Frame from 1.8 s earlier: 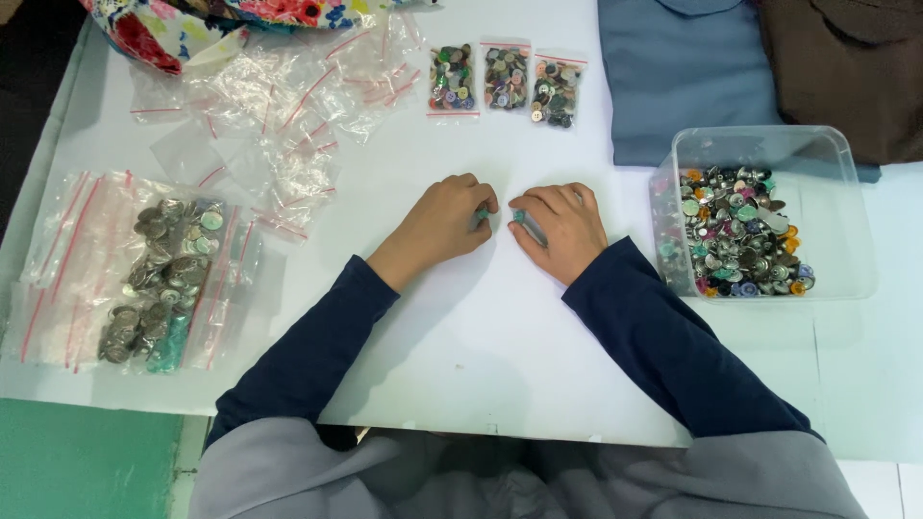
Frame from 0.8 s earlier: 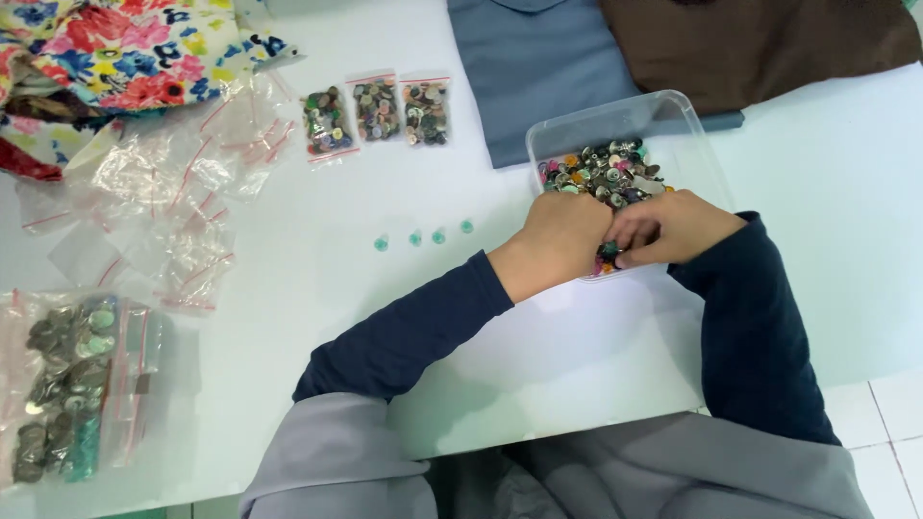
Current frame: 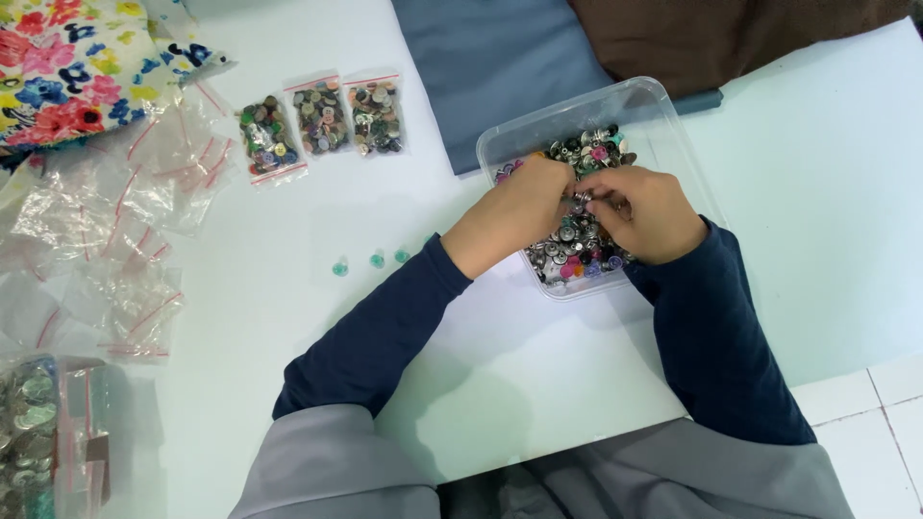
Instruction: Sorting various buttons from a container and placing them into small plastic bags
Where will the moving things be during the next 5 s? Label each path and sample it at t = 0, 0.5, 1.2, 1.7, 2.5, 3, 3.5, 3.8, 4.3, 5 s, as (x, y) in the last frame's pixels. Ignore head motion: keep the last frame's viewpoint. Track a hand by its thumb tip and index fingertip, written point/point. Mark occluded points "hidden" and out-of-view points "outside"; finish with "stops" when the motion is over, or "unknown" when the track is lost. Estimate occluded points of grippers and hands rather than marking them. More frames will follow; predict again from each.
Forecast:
teal button: hidden hidden hidden hidden (414, 281) (428, 253) stops
left hand: (561, 209)/(558, 204) (580, 195)/(575, 170) (532, 195)/(552, 203) (587, 186)/(563, 200) (377, 293)/(381, 280) (394, 269)/(400, 258) (398, 265)/(406, 248) (403, 267)/(406, 247) (404, 279)/(405, 246) (540, 220)/(544, 216)
right hand: (589, 208)/(583, 187) (647, 137)/(640, 143) (636, 152)/(622, 142) (612, 166)/(607, 154) (420, 284)/(408, 275) (435, 262)/(416, 246) (432, 257)/(418, 241) (436, 255)/(421, 240) (434, 261)/(419, 239) (562, 231)/(559, 204)

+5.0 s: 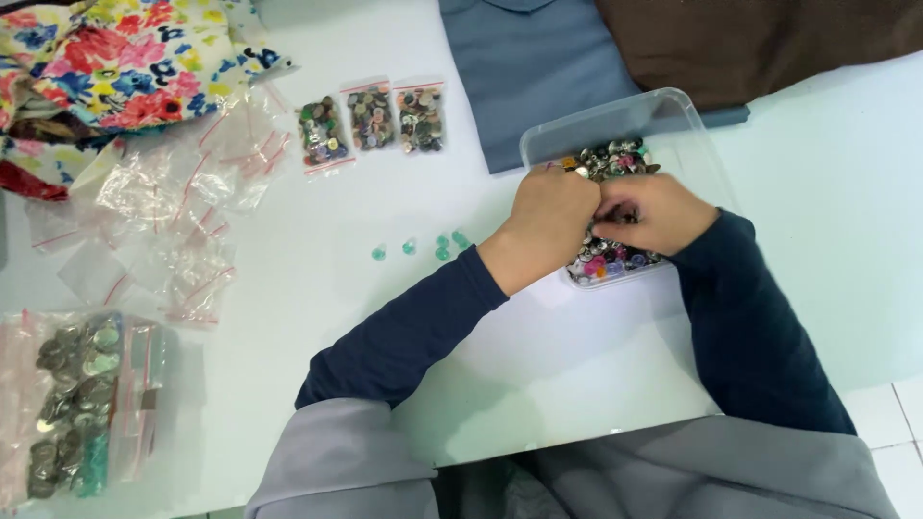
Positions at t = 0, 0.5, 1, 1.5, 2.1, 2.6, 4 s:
teal button: hidden hidden (590, 187) (473, 195) (378, 275) (390, 267) (394, 263)
teal button: hidden hidden (620, 179) (551, 225) (431, 259) (430, 258) (424, 256)
left hand: (569, 224)/(574, 220) (562, 220)/(566, 230) (590, 198)/(597, 190) (468, 206)/(473, 187) (372, 285)/(380, 268) (384, 277)/(392, 252) (567, 216)/(578, 172)
right hand: (590, 233)/(589, 208) (593, 238)/(592, 224) (626, 180)/(613, 163) (539, 227)/(537, 212) (421, 270)/(411, 249) (418, 269)/(408, 253) (609, 217)/(612, 144)

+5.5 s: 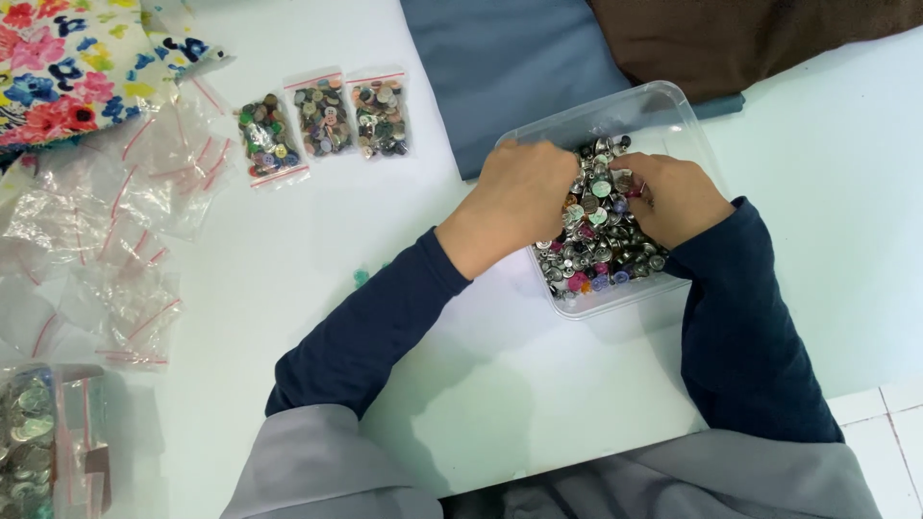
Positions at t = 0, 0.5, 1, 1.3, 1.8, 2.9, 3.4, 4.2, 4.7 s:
teal button: hidden hidden hidden hidden hidden (335, 284) (332, 281) (314, 290) (314, 290)
white square button: hidden hidden hidden (626, 188) (611, 165) (593, 209) stops
left hand: (543, 209)/(547, 204) (526, 204)/(541, 212) (560, 189)/(558, 193) (566, 181)/(576, 176) (491, 176)/(509, 160) (299, 306)/(303, 288) (310, 305)/(295, 280) (191, 318)/(161, 300) (209, 319)/(178, 292)
right hand: (635, 197)/(614, 163) (637, 175)/(615, 144) (629, 205)/(612, 177) (627, 204)/(618, 178) (611, 178)/(614, 156) (340, 290)/(327, 279) (341, 290)/(332, 273) (134, 335)/(127, 304) (151, 332)/(146, 295)

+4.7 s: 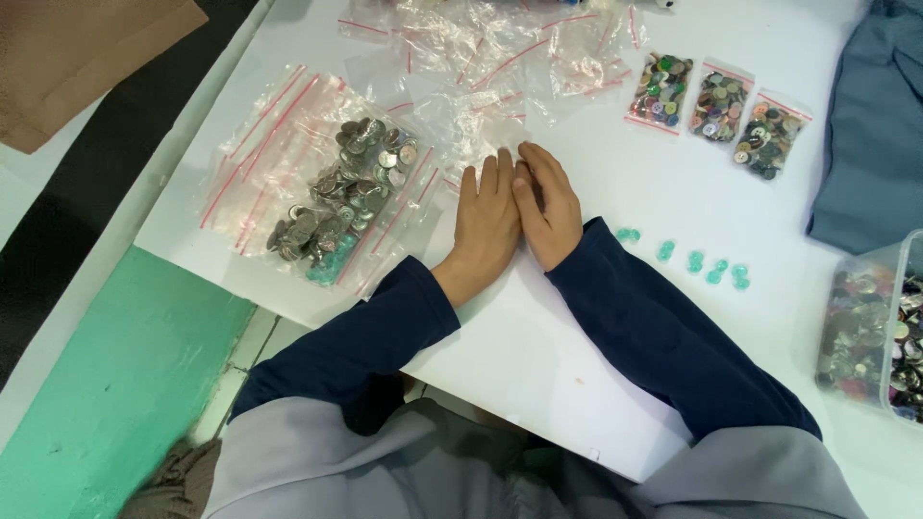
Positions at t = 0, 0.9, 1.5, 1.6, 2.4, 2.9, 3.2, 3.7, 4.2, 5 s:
small clear zip bag: (487, 147) (707, 231) (636, 300) (634, 299) (622, 274) (606, 259) (565, 193) (603, 246) (612, 267) (612, 227)
teal button: (623, 234) (623, 234) (623, 234) (623, 234) hidden hidden (622, 239) (691, 254) (655, 252) (603, 249)
left hand: (518, 197)/(521, 160) (670, 222)/(674, 214) (610, 197)/(641, 250) (639, 238)/(650, 281) (652, 226)/(682, 278) (638, 203)/(672, 245) (556, 131)/(620, 151) (627, 198)/(656, 242) (649, 232)/(663, 269) (628, 170)/(664, 215)
right hand: (521, 177)/(522, 146) (692, 255)/(742, 241) (696, 270)/(718, 255) (682, 272)/(706, 254) (710, 271)/(699, 247) (714, 282)/(707, 263) (620, 270)/(614, 237) (694, 260)/(706, 257) (685, 271)/(685, 248) (659, 267)/(651, 261)

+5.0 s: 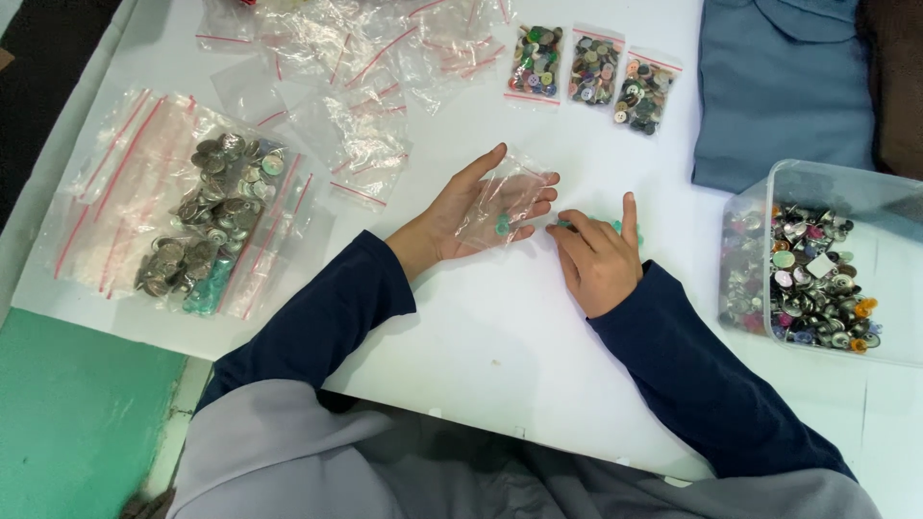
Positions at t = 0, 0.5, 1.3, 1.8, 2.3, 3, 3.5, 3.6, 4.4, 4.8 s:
small clear zip bag: (502, 202) (507, 211) (542, 236) (523, 200) (550, 235) (549, 208) (552, 217) (553, 218) (591, 258) (572, 208)
teal button: (616, 226) (616, 226) hidden hidden (640, 207) hidden hidden hidden hidden hidden
teal button: (640, 239) (640, 239) hidden hidden hidden hidden hidden hidden (608, 249) hidden
left hand: (501, 144)/(551, 182) (515, 157)/(557, 197) (557, 190)/(594, 223) (517, 142)/(569, 172) (567, 189)/(603, 227) (548, 147)/(598, 181) (558, 157)/(601, 196) (560, 159)/(603, 198) (619, 226)/(641, 255) (572, 149)/(620, 180)
right hand: (560, 234)/(551, 229) (559, 238)/(552, 231) (614, 234)/(596, 206) (587, 235)/(580, 229) (636, 213)/(652, 206) (608, 242)/(596, 220) (595, 253)/(592, 248) (593, 253)/(591, 248) (641, 240)/(642, 235) (621, 238)/(620, 229)

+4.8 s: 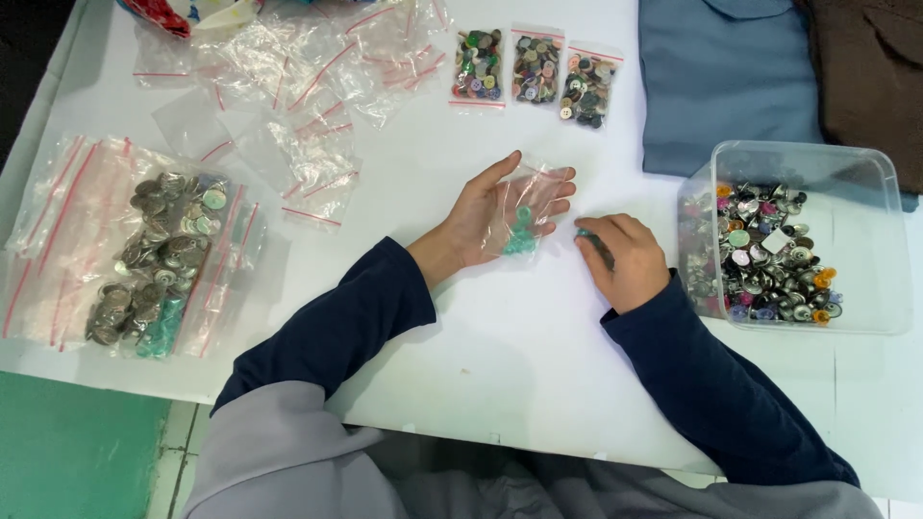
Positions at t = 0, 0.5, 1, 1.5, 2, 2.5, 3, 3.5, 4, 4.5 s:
small clear zip bag: (525, 211) (562, 256) (564, 215) (602, 206) (575, 209) (590, 199) (595, 210) (605, 205) (610, 203) (610, 217)
left hand: (516, 152)/(569, 177) (577, 231)/(607, 240) (552, 188)/(608, 193) (579, 245)/(581, 221) (567, 224)/(565, 222) (571, 229)/(569, 229) (574, 253)/(567, 232) (575, 249)/(573, 227) (576, 240)/(576, 220) (573, 243)/(574, 218)
right hand: (580, 234)/(578, 225) (598, 233)/(599, 212) (579, 249)/(585, 219) (606, 218)/(604, 224) (585, 235)/(586, 228) (591, 234)/(592, 220) (580, 238)/(590, 211) (589, 236)/(601, 211) (591, 231)/(603, 207) (584, 242)/(603, 210)

